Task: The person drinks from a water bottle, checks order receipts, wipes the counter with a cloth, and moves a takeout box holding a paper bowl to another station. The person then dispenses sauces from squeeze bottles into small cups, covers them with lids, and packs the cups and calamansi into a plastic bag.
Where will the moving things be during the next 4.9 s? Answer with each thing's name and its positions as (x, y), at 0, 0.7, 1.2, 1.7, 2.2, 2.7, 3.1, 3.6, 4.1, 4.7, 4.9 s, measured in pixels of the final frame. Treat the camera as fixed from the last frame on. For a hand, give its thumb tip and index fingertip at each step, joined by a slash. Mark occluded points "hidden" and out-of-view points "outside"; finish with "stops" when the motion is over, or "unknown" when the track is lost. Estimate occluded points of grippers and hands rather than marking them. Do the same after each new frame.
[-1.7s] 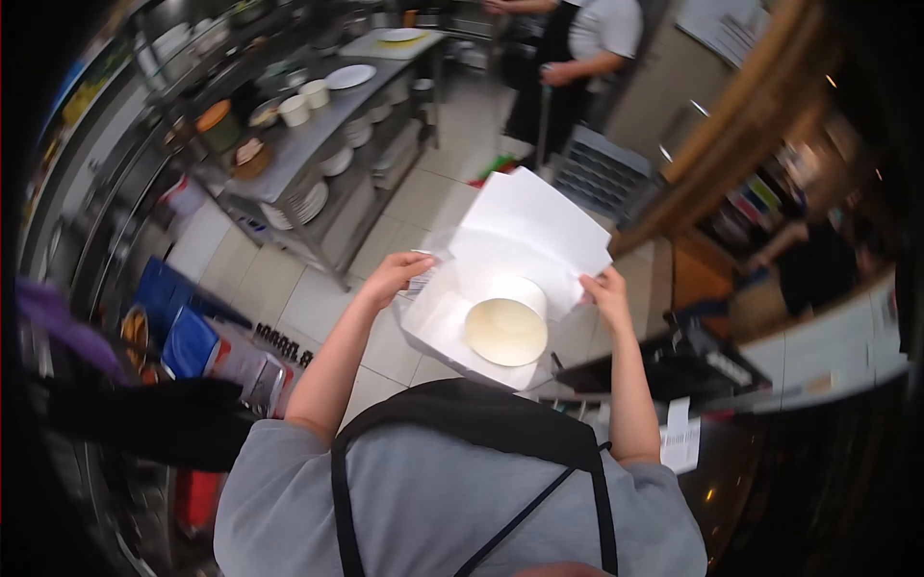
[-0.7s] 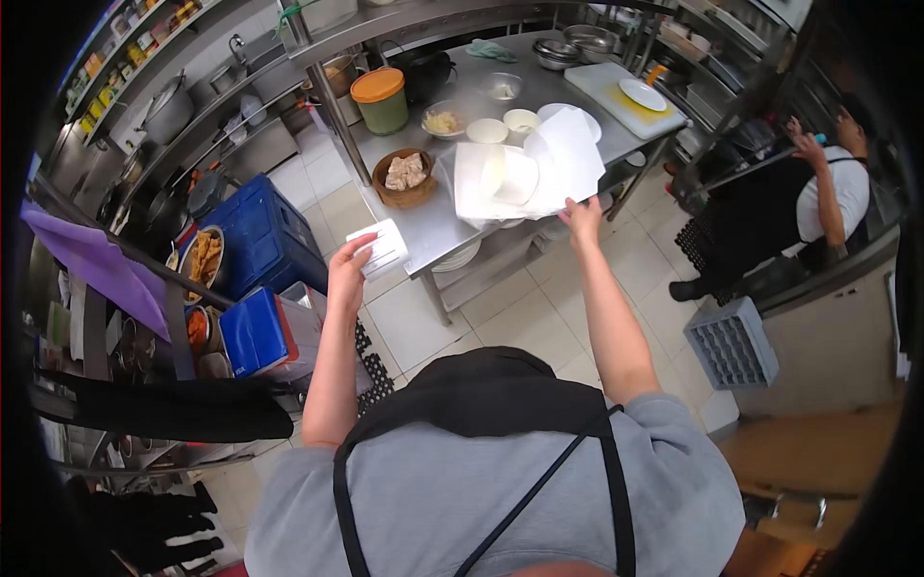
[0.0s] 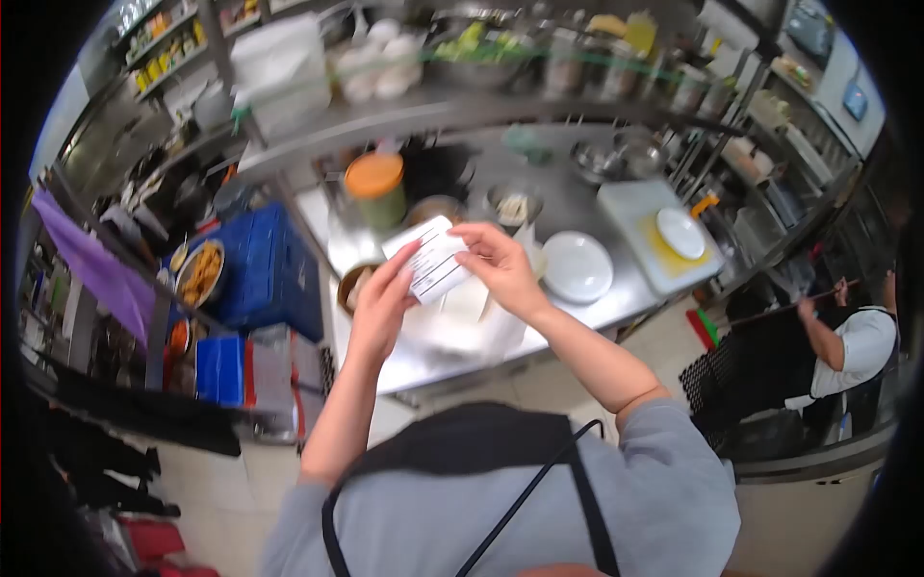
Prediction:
paper order receipt: (430, 258) outside hidden hidden hidden hidden hidden hidden hidden hidden hidden
left hand: (403, 269)/(413, 247) (302, 437)/(295, 398) unknown
right hand: (465, 249)/(464, 219) outside unknown

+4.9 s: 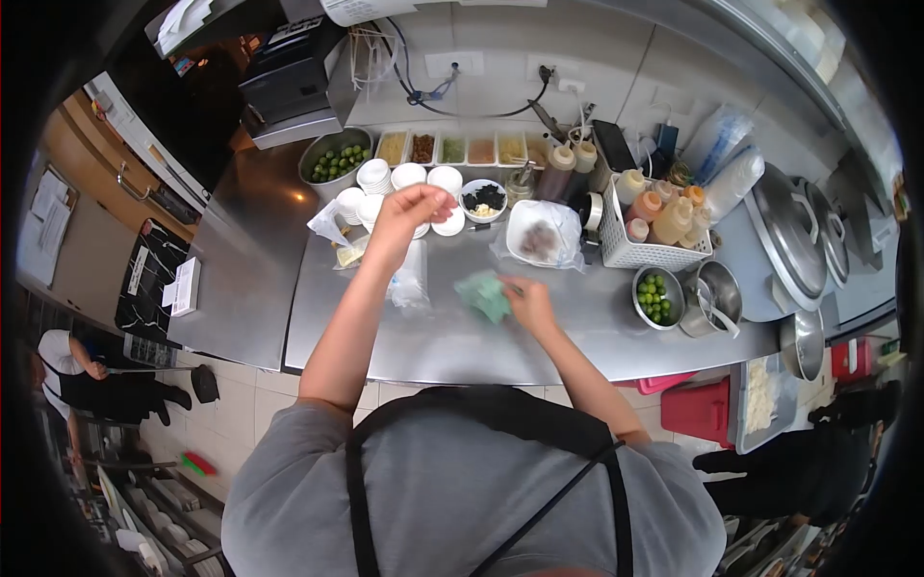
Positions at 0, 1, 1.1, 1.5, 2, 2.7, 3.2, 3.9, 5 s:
green cloth: (484, 294) (449, 254) stops
stack of clear sauce cups: hidden hidden hidden hidden hidden (653, 143) (665, 94) (471, 293) (434, 319)
left hand: (439, 196)/(447, 201) (464, 283)/(465, 257) unknown
right hand: (502, 296)/(499, 282) (639, 123)/(633, 119) (634, 123)/(631, 121) (680, 144)/(679, 147) (644, 131)/(642, 129) (649, 147)/(655, 136) (659, 99)/(670, 84) (465, 312)/(471, 275) (441, 327)/(442, 294)

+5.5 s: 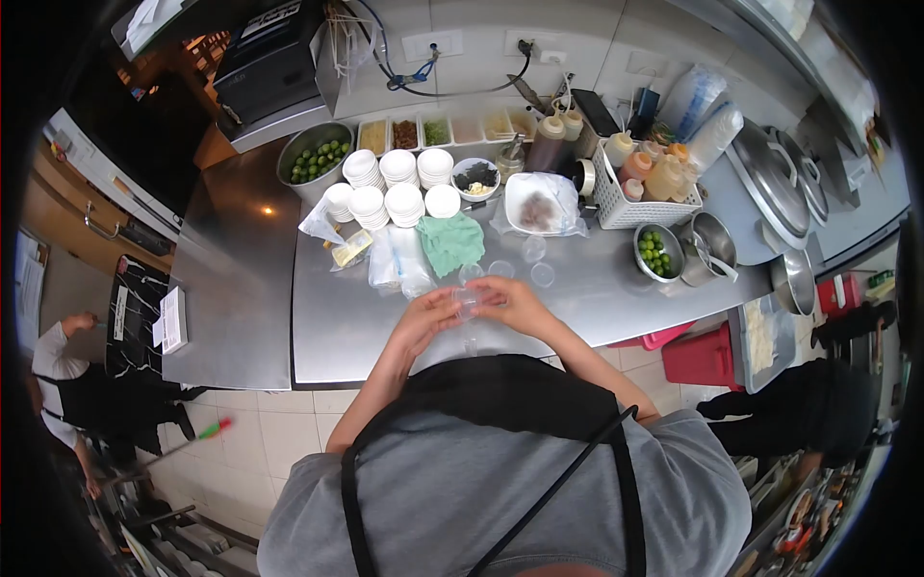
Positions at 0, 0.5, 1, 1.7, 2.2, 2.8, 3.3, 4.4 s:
squeeze bottle of yellow-brown sauce: (663, 179) (663, 179) (663, 179) hidden hidden (661, 180) (736, 136) (581, 212)
small clear sauce cup with lid: (472, 274) (472, 274) (472, 274) (472, 274) (472, 274) (472, 275) (469, 279) (492, 240)
small clear sauce cup with lid: hidden (449, 299) (469, 280) (486, 299) stops
stack of clear sauce cups: (468, 300) (492, 288) (489, 277) (583, 144) (613, 101) hidden hidden hidden
left hand: (455, 302)/(461, 291) (441, 297)/(445, 285) (466, 285)/(471, 266) unknown
right hand: (474, 312)/(470, 286) (489, 305)/(484, 276) (477, 296)/(479, 261) unknown

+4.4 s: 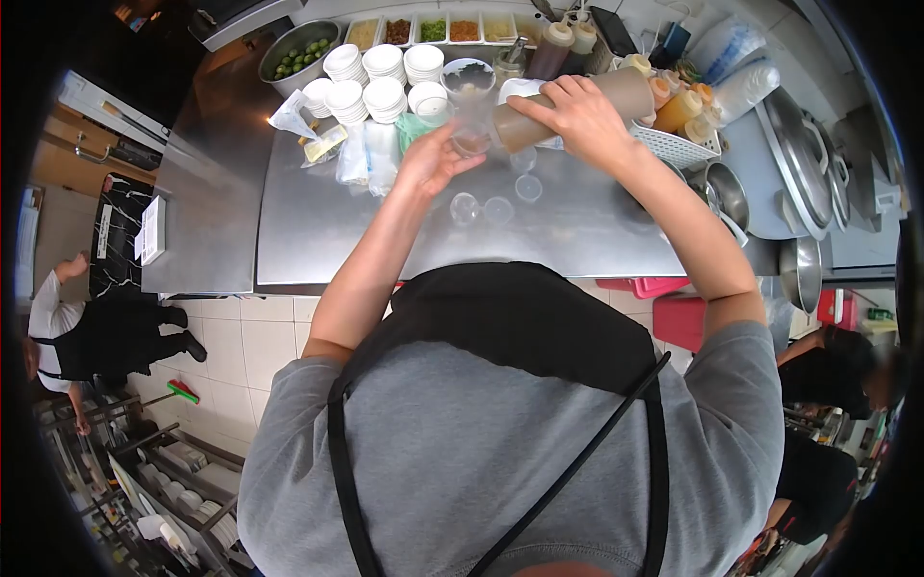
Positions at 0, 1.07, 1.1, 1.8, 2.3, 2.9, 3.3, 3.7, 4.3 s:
squeeze bottle of yellow-brown sauce: (570, 110) (691, 81) (692, 85) (681, 111) stops
squeeze bottle of gray-brown sauce: hidden hidden hidden (674, 85) (704, 54) (553, 116) (577, 121) (579, 123) (562, 153)
small clear sauce cup with lid: (469, 137) (393, 213) stops
small clear sauce cup with lid: (465, 209) (465, 209) (465, 209) (467, 206) (431, 156) (474, 139) (482, 144) (488, 144) (492, 172)
left hand: (453, 119)/(469, 124) (379, 198)/(390, 202) (379, 201)/(388, 205) (476, 203)/(474, 179) (433, 159)/(433, 135) (448, 118)/(471, 122) (454, 125)/(474, 128) (459, 130)/(477, 131) (468, 150)/(484, 155)
right hand: (557, 117)/(519, 99) (672, 87)/(712, 67) (673, 88)/(713, 71) (658, 75)/(664, 67) (708, 53)/(725, 35) (562, 138)/(555, 86) (556, 132)/(521, 107) (559, 132)/(524, 109) (558, 178)/(555, 131)

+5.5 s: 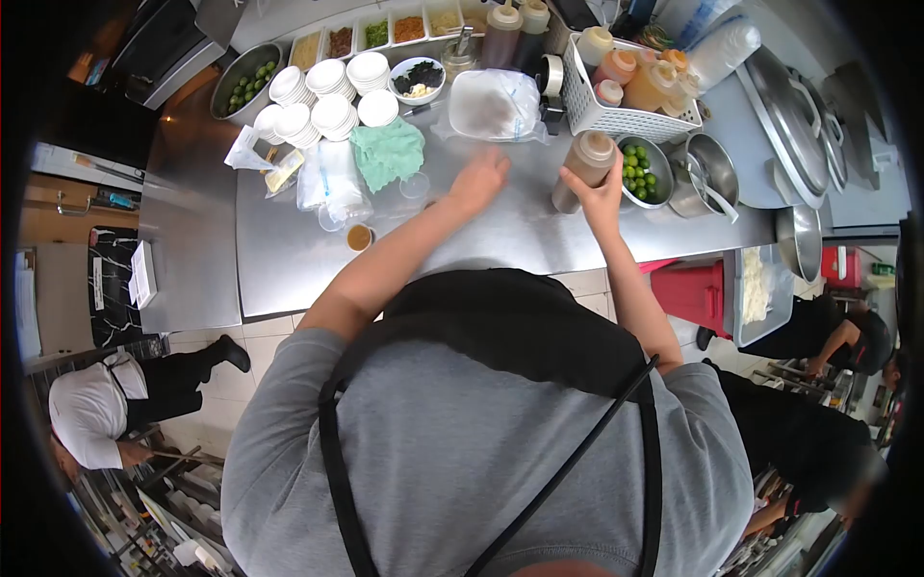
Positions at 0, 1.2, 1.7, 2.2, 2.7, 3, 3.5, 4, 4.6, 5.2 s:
squeeze bottle of gray-brown sauce: (583, 170) (593, 102) (594, 120) (636, 35) (639, 40) hidden hidden hidden hidden hidden
small clear sauce cup with lid: (491, 156) (491, 141) (494, 136) (454, 135) (372, 163) (371, 162) (405, 157) (408, 159) (392, 148) (395, 159)
left hand: (505, 183)/(501, 165) (460, 136)/(489, 132) (463, 134)/(492, 127) (426, 129)/(459, 119) (335, 169)/(362, 147) (336, 169)/(360, 150) (372, 155)/(403, 141) (377, 154)/(407, 143) (355, 135)/(381, 143) (355, 146)/(379, 157)
right hand: (563, 171)/(602, 139) (572, 119)/(530, 96) (590, 133)/(548, 97) (633, 34)/(657, 6) (625, 37)/(650, 27) (608, 22)/(631, 14) (400, 189)/(396, 106) (401, 184)/(401, 106) (395, 171)/(386, 106) (394, 184)/(390, 115)

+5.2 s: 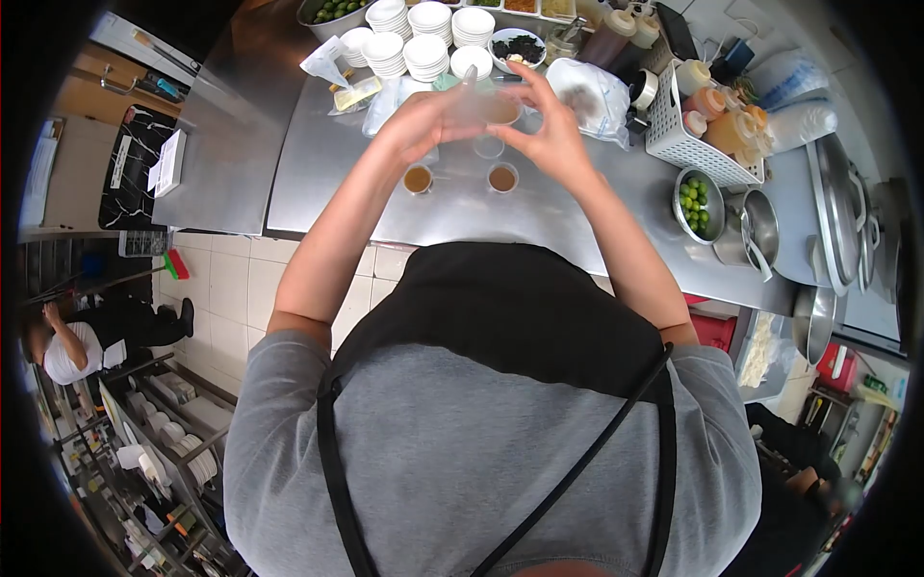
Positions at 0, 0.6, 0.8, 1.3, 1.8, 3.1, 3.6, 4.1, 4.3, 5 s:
small clear sauce cup with lid: (501, 177) (501, 177) (501, 177) (501, 177) (513, 165) (500, 168) (495, 167) (487, 196) (497, 189) hidden
small clear sauce cup with lid: (500, 108) (498, 114) (496, 127) (489, 157) (482, 196) stops
left hand: (465, 81)/(480, 102) (492, 108)/(492, 111) (497, 125)/(494, 118) (486, 151)/(485, 151) (476, 188)/(472, 178) (501, 168)/(499, 157) (496, 167)/(493, 156) (488, 207)/(483, 188) (496, 198)/(494, 181) (481, 166)/(480, 158)
right hand: (493, 131)/(514, 64) (496, 124)/(511, 95) (498, 116)/(503, 126) (486, 149)/(494, 156) (509, 180)/(515, 150) (500, 158)/(501, 156) (495, 157)/(499, 156) (492, 193)/(496, 187) (497, 187)/(505, 178) (710, 24)/(716, 27)

